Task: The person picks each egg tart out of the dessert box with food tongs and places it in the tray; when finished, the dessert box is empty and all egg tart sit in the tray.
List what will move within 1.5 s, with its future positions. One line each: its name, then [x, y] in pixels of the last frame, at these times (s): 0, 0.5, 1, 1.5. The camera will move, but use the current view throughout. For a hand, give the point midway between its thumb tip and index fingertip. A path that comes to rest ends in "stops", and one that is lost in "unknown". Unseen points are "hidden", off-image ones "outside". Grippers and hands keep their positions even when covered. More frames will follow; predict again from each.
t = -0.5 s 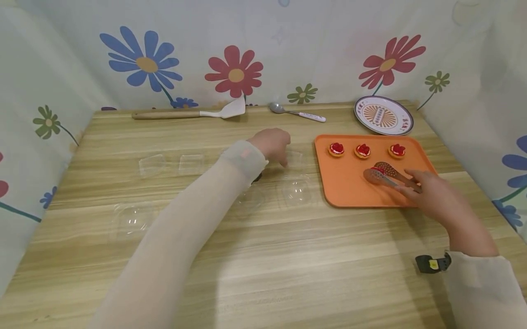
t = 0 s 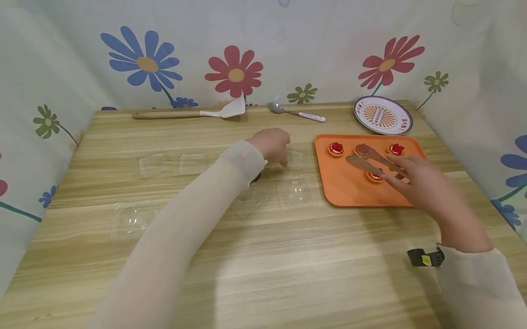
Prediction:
metal food tongs: [380, 165] [326, 204] [313, 223] [308, 227]
left hand: [282, 155] [282, 154] [284, 146] [248, 126]
right hand: [373, 170] [327, 210] [312, 223] [306, 228]

